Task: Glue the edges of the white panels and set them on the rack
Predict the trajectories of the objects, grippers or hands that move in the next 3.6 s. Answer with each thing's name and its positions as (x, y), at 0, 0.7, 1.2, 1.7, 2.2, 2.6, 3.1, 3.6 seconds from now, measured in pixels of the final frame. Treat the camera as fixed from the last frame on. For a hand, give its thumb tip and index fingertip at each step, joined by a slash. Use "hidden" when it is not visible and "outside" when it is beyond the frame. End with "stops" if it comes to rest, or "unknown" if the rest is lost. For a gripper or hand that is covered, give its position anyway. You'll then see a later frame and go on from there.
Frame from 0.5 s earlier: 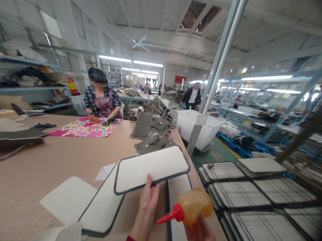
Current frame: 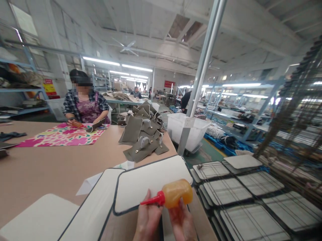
amber glue squeeze bottle with red nozzle: (174, 194) (183, 194) (206, 215) (247, 186) (257, 198) (264, 204) (267, 211) (262, 216)
white rounded panel with dark trim: (151, 183) (157, 189) (141, 205) (121, 237) outside (130, 234) (139, 225) (147, 221)
left hand: (153, 190)/(157, 183) (139, 177)/(141, 158) (138, 181)/(144, 163) (120, 203)/(143, 182) (122, 208)/(147, 187) (124, 206)/(145, 185) (132, 206)/(149, 183) (139, 206)/(154, 182)
right hand: (181, 197)/(177, 193) (190, 199)/(188, 193) (214, 217)/(205, 206) (255, 195)/(249, 178) (269, 210)/(256, 185) (271, 217)/(267, 197) (270, 222)/(278, 212) (264, 225)/(274, 212)

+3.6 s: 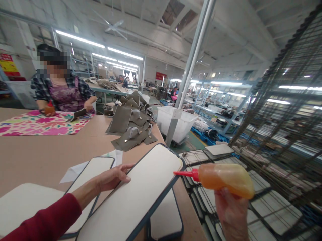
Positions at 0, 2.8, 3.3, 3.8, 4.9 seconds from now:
amber glue squeeze bottle with red nozzle: (222, 179) hidden hidden outside (265, 200)
white rounded panel with dark trim: (135, 194) hidden hidden hidden (179, 194)

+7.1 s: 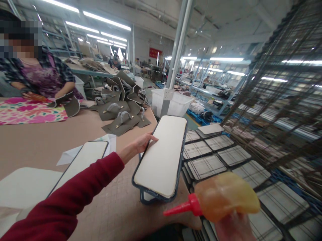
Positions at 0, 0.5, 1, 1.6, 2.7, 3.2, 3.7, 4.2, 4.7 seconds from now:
amber glue squeeze bottle with red nozzle: (222, 198) outside outside outside outside outside outside (286, 195) (286, 185)
white rounded panel with dark trim: (163, 157) (169, 171) (189, 192) (204, 194) (208, 182) (207, 176) (202, 177) (212, 183) (209, 181)
left hand: (159, 142)/(159, 133) (163, 160)/(169, 144) (176, 183)/(187, 159) (192, 184)/(198, 161) (197, 172)/(205, 156) (195, 168)/(204, 155) (200, 165)/(205, 151) (208, 167)/(214, 152) (206, 163)/(213, 149)
right hand: (233, 203)/(231, 188) outside outside outside outside outside outside (286, 206)/(298, 198) (281, 193)/(299, 186)

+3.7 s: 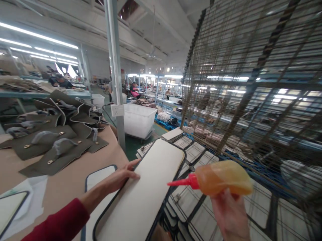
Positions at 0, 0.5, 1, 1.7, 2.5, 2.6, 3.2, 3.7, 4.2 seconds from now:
amber glue squeeze bottle with red nozzle: (220, 179) (203, 179) (201, 171) (190, 185) (165, 176) (184, 172) (207, 153) (202, 159) (193, 167)
white rounded panel with dark trim: (142, 193) (151, 196) (148, 195) (141, 185) (143, 170) (138, 170) (137, 172) (138, 172) (136, 175)
left hand: (138, 180)/(148, 161) (146, 178)/(155, 160) (143, 176)/(154, 157) (137, 167)/(147, 151) (138, 157)/(145, 145) (134, 156)/(142, 145) (131, 161)/(139, 151) (131, 161)/(140, 149) (130, 160)/(141, 149)
right hand: (221, 184)/(225, 174) (202, 189)/(211, 177) (196, 179)/(209, 168) (189, 189)/(199, 177) (173, 176)/(182, 164) (186, 176)/(192, 167) (204, 155)/(215, 150) (201, 161)/(211, 155) (193, 169)/(200, 164)

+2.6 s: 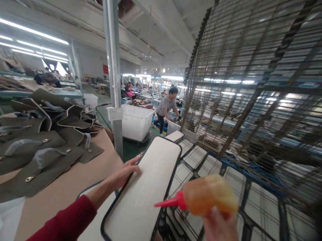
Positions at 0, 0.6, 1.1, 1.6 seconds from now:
amber glue squeeze bottle with red nozzle: (207, 196) (235, 172) (228, 178) (217, 188)
white rounded panel with dark trim: (145, 189) (144, 193) (146, 194) (143, 198)
left hand: (140, 172)/(147, 156) (136, 180)/(144, 163) (136, 180)/(145, 161) (136, 179)/(146, 161)
right hand: (213, 204)/(216, 188) (233, 175)/(245, 168) (229, 182)/(238, 174) (219, 193)/(224, 183)

